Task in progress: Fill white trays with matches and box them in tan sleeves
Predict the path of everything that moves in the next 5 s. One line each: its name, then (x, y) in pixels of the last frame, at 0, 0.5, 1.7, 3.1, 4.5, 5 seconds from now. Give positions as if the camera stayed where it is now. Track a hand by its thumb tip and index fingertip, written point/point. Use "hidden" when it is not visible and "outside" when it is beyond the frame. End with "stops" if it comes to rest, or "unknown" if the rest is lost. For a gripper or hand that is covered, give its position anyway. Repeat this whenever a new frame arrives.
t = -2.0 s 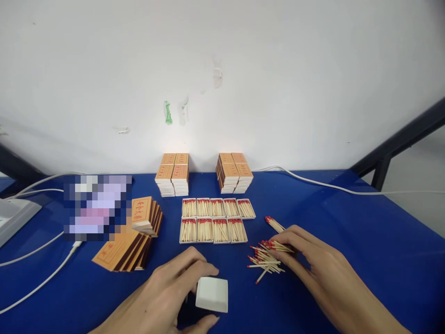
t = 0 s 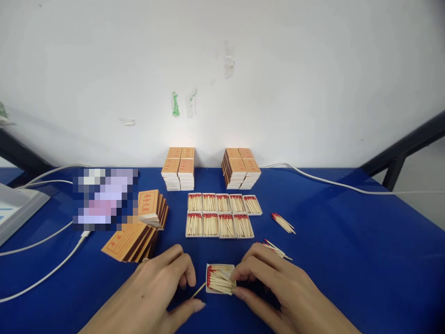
bunch of red-tipped matches: (275, 249) (275, 249) (274, 251) (213, 278) (219, 278) (219, 278)
single matchstick: (199, 290) (199, 278) hidden hidden hidden hidden
left hand: (192, 292)/(190, 289) (189, 273)/(193, 291) (210, 292)/(227, 266) (211, 287)/(214, 279) (212, 283)/(224, 273) (209, 282)/(223, 271)
right hand: (239, 286)/(233, 288) (235, 282)/(229, 289) (267, 257)/(273, 243) (220, 276)/(226, 290) (236, 277)/(231, 276) unknown

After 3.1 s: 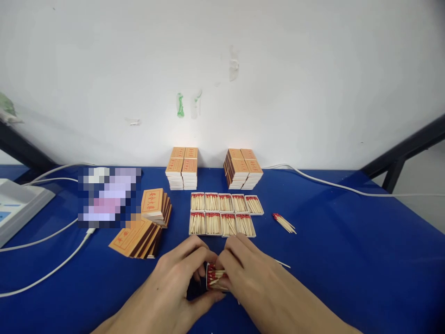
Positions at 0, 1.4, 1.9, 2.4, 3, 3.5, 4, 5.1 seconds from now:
white matchbox tray: (218, 276) (220, 276) (221, 275) (226, 280) (228, 286) (228, 286) (226, 288) (224, 283)
bunch of red-tipped matches: (218, 275) (224, 274) (224, 274) (227, 280) (229, 283) (228, 285) hidden hidden
few red-tipped matches: (282, 263) (282, 263) (282, 263) (282, 263) (282, 263) (282, 263) (271, 262) (228, 274)
left hand: (214, 284)/(217, 276) (215, 281)/(227, 270) (212, 279)/(226, 268) (221, 278)/(235, 281) (215, 274)/(219, 287) (215, 271)/(217, 281) (219, 290)/(222, 273) (212, 290)/(224, 273)
right hand: (223, 273)/(228, 287) (239, 274)/(234, 274) unknown

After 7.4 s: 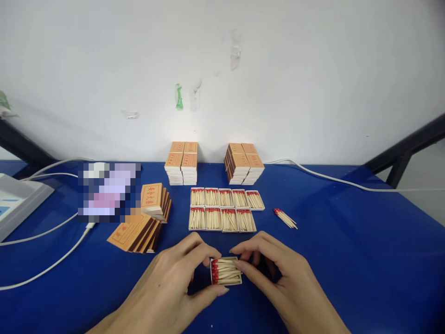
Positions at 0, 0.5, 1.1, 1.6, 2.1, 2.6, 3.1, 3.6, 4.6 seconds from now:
white matchbox tray: (226, 271) (226, 269) (228, 273) (237, 266) (237, 268) (254, 266) (270, 233) (264, 220) (263, 219)
left hand: (217, 282)/(222, 264) (216, 279)/(222, 264) (213, 285)/(221, 245) (220, 261)/(212, 232) (210, 248)/(208, 232) (210, 249)/(209, 234) (206, 248)/(208, 236) stops

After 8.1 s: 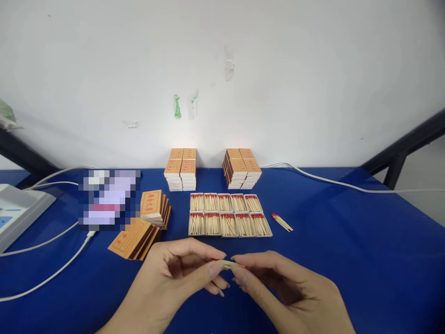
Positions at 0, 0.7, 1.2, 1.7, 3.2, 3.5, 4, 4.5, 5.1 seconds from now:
small bundle of red-tipped matches: (228, 264) (220, 221) (217, 219) (213, 224) (215, 228) hidden hidden hidden hidden
left hand: (229, 262)/(230, 261) (208, 258)/(212, 259) (210, 265)/(213, 277) (210, 264)/(213, 276) (208, 260)/(214, 234) (206, 258)/(213, 235) (203, 258)/(210, 234) stops

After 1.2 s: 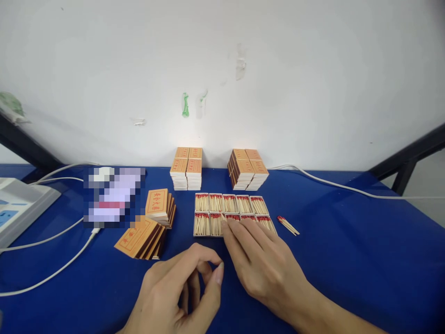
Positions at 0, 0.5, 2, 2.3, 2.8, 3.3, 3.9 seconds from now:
small bundle of red-tipped matches: (224, 220) (219, 225) (221, 228) hidden hidden hidden hidden
left hand: (218, 267)/(221, 279) (217, 266)/(221, 278) (213, 261)/(219, 235) (212, 259)/(219, 236) (209, 259)/(216, 235) stops
right hand: (236, 236)/(223, 223) (231, 237)/(219, 226) (230, 225)/(225, 230) (227, 226)/(223, 230) (231, 226)/(220, 231) (238, 225)/(220, 229) (254, 214)/(243, 212)

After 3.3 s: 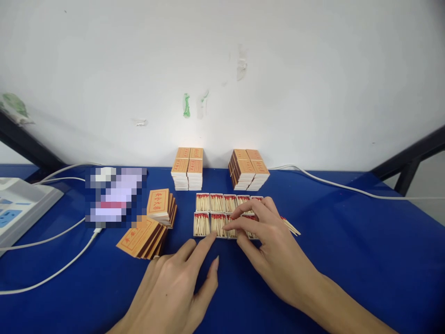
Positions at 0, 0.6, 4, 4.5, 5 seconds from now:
small bunch of loose matches: (291, 226) hidden (224, 265) (220, 267) (216, 260)
left hand: (211, 258)/(218, 234) (211, 256)/(217, 233) (228, 268)/(235, 268) (225, 258)/(228, 271) (227, 250)/(227, 256)
right hand: (239, 225)/(221, 229) (255, 214)/(243, 212) unknown

